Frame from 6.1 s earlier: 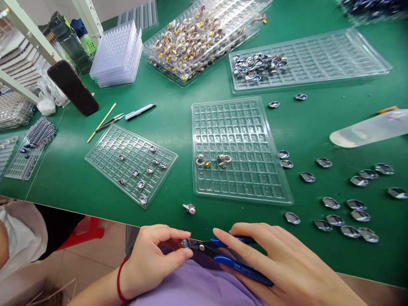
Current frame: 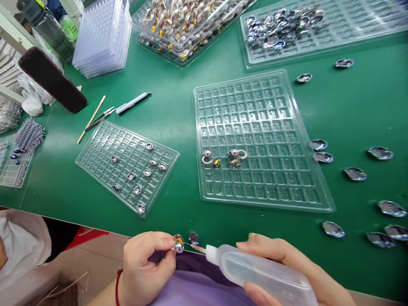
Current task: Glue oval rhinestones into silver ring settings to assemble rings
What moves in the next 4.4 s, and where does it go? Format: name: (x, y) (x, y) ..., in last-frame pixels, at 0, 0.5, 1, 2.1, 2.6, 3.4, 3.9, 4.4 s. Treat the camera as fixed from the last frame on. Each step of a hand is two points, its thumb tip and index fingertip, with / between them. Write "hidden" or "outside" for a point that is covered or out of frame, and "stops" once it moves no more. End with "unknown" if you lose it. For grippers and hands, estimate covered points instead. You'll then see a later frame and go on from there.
silver ring setting: (179, 244) (174, 240) (173, 249) (187, 268) (195, 277) (203, 282) (214, 293) outside
oval rhinestone piece: (194, 238) (194, 238) (194, 238) (195, 262) (195, 259) (200, 264) (206, 271) hidden
left hand: (169, 245)/(176, 249) (168, 241)/(173, 238) (173, 243)/(174, 239) (189, 267)/(190, 258) (192, 268)/(201, 261) (200, 278)/(207, 268) (205, 295)/(209, 264) (213, 304)/(217, 269)

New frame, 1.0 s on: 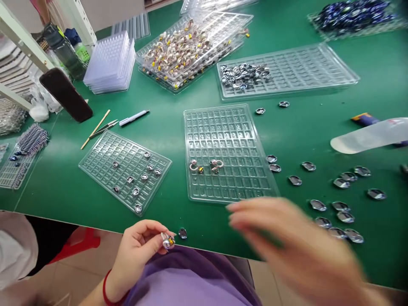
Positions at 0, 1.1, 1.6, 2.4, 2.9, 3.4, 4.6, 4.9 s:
silver ring setting: (167, 241) (178, 255) (185, 261) (191, 264) (199, 268) (203, 280) (190, 259) (189, 258)
oval rhinestone piece: (183, 233) (185, 252) (185, 249) (189, 252) (194, 255) hidden (187, 249) (187, 248)
left hand: (167, 235)/(168, 233) (180, 255)/(181, 248) (182, 256)/(190, 249) (189, 261)/(194, 251) (192, 270)/(195, 244) (198, 278)/(201, 247) (191, 252)/(194, 264) (191, 249)/(195, 255)

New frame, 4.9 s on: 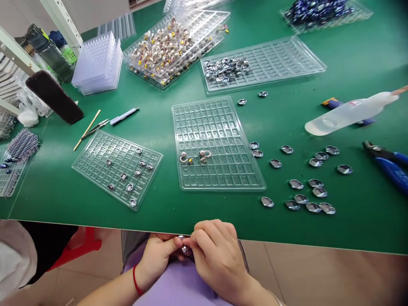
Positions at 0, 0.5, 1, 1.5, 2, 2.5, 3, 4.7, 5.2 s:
silver ring setting: (184, 246) (182, 245) (183, 245) (184, 250) (188, 257) (187, 246) (188, 245) outside hidden
oval rhinestone piece: (182, 237) (181, 237) (180, 236) (182, 241) (187, 247) (187, 238) (186, 236) hidden hidden
left hand: (185, 237)/(190, 243) (184, 236)/(188, 242) (184, 237)/(188, 243) (183, 243)/(190, 251) (188, 249)/(197, 261) (188, 239)/(194, 250) (188, 236)/(192, 243) unknown
right hand: (193, 231)/(196, 250) (192, 230)/(197, 253) (192, 232)/(191, 243) (193, 239)/(183, 237) (197, 249)/(186, 247) (200, 238)/(196, 240) (200, 233)/(203, 245) unknown

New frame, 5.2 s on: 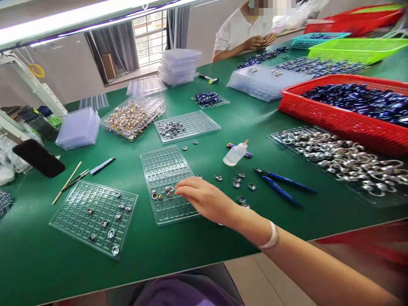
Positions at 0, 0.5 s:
silver ring setting: (169, 190) (169, 204)
right hand: (185, 191)/(176, 195) (174, 204)/(167, 206)

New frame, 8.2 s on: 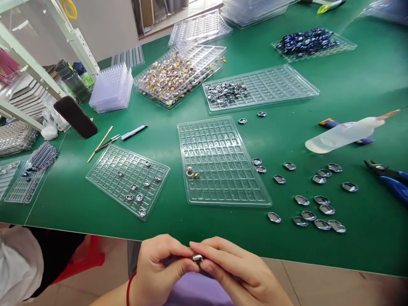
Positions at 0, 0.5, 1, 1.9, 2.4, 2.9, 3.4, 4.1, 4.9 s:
silver ring setting: (200, 263) (201, 270) (204, 259) (199, 254) (203, 262) (204, 265) (202, 268) (203, 260) (200, 211)
oval rhinestone piece: (197, 257) (193, 259) (195, 251) (193, 252) (192, 252) (196, 253) (196, 253) (203, 246) hidden
left hand: (201, 266)/(199, 263) (201, 273)/(204, 272) (202, 264)/(197, 235) (205, 265)/(206, 249) (195, 256)/(193, 246) (203, 264)/(197, 250) (197, 261)/(201, 253) (199, 251)/(208, 246) (202, 210)/(203, 207)
right hand: (207, 263)/(188, 246) (207, 273)/(196, 266) (201, 249)/(194, 253) (204, 254)/(207, 265) (211, 251)/(200, 257) (211, 260)/(202, 265) (212, 263)/(198, 264) (218, 262)/(206, 260) (391, 186)/(378, 179)

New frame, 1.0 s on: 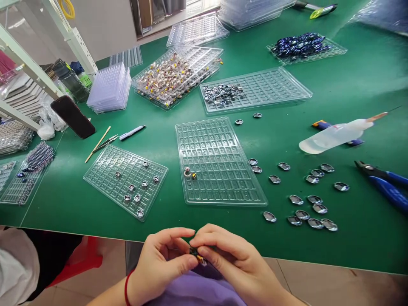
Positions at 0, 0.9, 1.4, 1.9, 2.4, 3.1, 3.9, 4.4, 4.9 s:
blue-handled cutting pliers: (384, 180) (384, 180) (384, 180) (384, 180) (384, 180) (384, 180) (384, 180) (371, 172) outside
silver ring setting: (201, 259) (197, 255) (201, 262) (202, 265) (199, 268) (201, 260) (198, 211) (199, 202) (196, 203)
oval rhinestone piece: (193, 251) (191, 252) (189, 253) (194, 253) (193, 254) (200, 246) hidden hidden hidden
oval rhinestone piece: (295, 221) (295, 221) (295, 221) (295, 221) (295, 221) (295, 221) (295, 221) (295, 221) (277, 223)
left hand: (200, 264)/(195, 235) (203, 265)/(203, 249) (193, 257)/(191, 247) (201, 264)/(195, 250) (195, 261)/(198, 253) (197, 251)/(205, 246) (200, 210)/(200, 207) (205, 203)/(210, 196) (296, 211)/(295, 210)
right hand: (199, 249)/(192, 253) (202, 254)/(204, 265) (209, 251)/(198, 257) (209, 260)/(200, 265) (210, 264)/(196, 264) (215, 262)/(203, 261) (382, 186)/(370, 179) (390, 178)/(406, 161) outside

